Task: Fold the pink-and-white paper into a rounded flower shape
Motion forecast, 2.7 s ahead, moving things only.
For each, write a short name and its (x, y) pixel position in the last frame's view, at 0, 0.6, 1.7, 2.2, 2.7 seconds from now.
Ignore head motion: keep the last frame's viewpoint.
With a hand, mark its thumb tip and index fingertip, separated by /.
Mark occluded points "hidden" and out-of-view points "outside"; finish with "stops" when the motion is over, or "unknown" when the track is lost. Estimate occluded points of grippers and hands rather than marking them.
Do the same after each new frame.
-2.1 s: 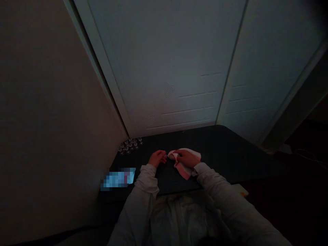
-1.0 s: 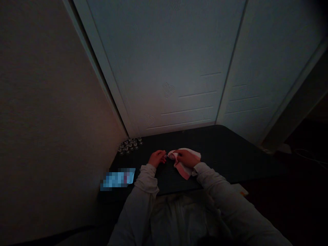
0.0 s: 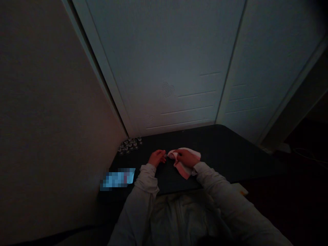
right hand: (178, 157)/(171, 153) (178, 157)/(172, 153) (178, 155)/(174, 154) (178, 154)/(171, 151) (176, 150)/(173, 152)

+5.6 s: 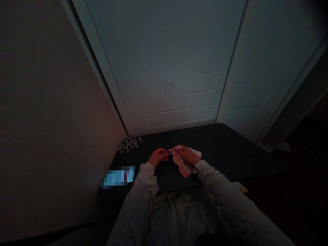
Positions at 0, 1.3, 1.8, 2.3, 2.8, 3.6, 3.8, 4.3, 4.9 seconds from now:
pink-and-white cloth: (184, 161) (186, 164) (185, 164) (184, 164) (183, 164) (175, 159) (176, 158) (176, 158) (179, 158)
small clear stemmed glass: (170, 152) (171, 153) (170, 151) (169, 149) (168, 151) (163, 149) stops
left hand: (168, 154)/(166, 152) (168, 155)/(166, 152) (167, 153)/(165, 152) (164, 151)/(163, 150) (167, 153)/(164, 152) (161, 149)/(161, 148) (162, 149)/(162, 149) (162, 150)/(162, 149) (161, 149)/(160, 148)
right hand: (177, 149)/(175, 152) (177, 155)/(175, 154) (176, 151)/(174, 151) (177, 150)/(172, 147) (174, 152)/(171, 149) (166, 151)/(164, 147) (166, 154)/(164, 151) (168, 154)/(164, 150) (171, 151)/(170, 152)

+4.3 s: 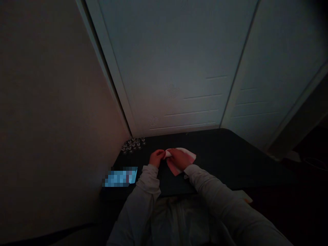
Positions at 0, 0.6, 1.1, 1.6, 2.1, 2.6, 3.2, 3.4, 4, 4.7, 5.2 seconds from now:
small clear stemmed glass: (166, 153) (166, 153) (169, 155) (168, 154) (169, 153) (172, 154) (172, 156) (172, 155) (169, 152) stops
left hand: (166, 153)/(165, 152) (164, 151)/(163, 150) (169, 156)/(168, 153) (167, 154)/(166, 152) (167, 154)/(166, 152) (169, 156)/(169, 154) (170, 158)/(171, 155) (170, 158)/(170, 155) (167, 154)/(168, 152) (167, 154)/(168, 151) (166, 152)/(166, 151)
right hand: (171, 157)/(167, 152) (174, 155)/(173, 155) (176, 155)/(174, 155) (177, 154)/(174, 148) (177, 154)/(173, 150) (176, 156)/(172, 151) (176, 155)/(171, 151) (176, 156)/(172, 151) (176, 153)/(174, 149) (176, 152)/(176, 154) (174, 152)/(173, 152)

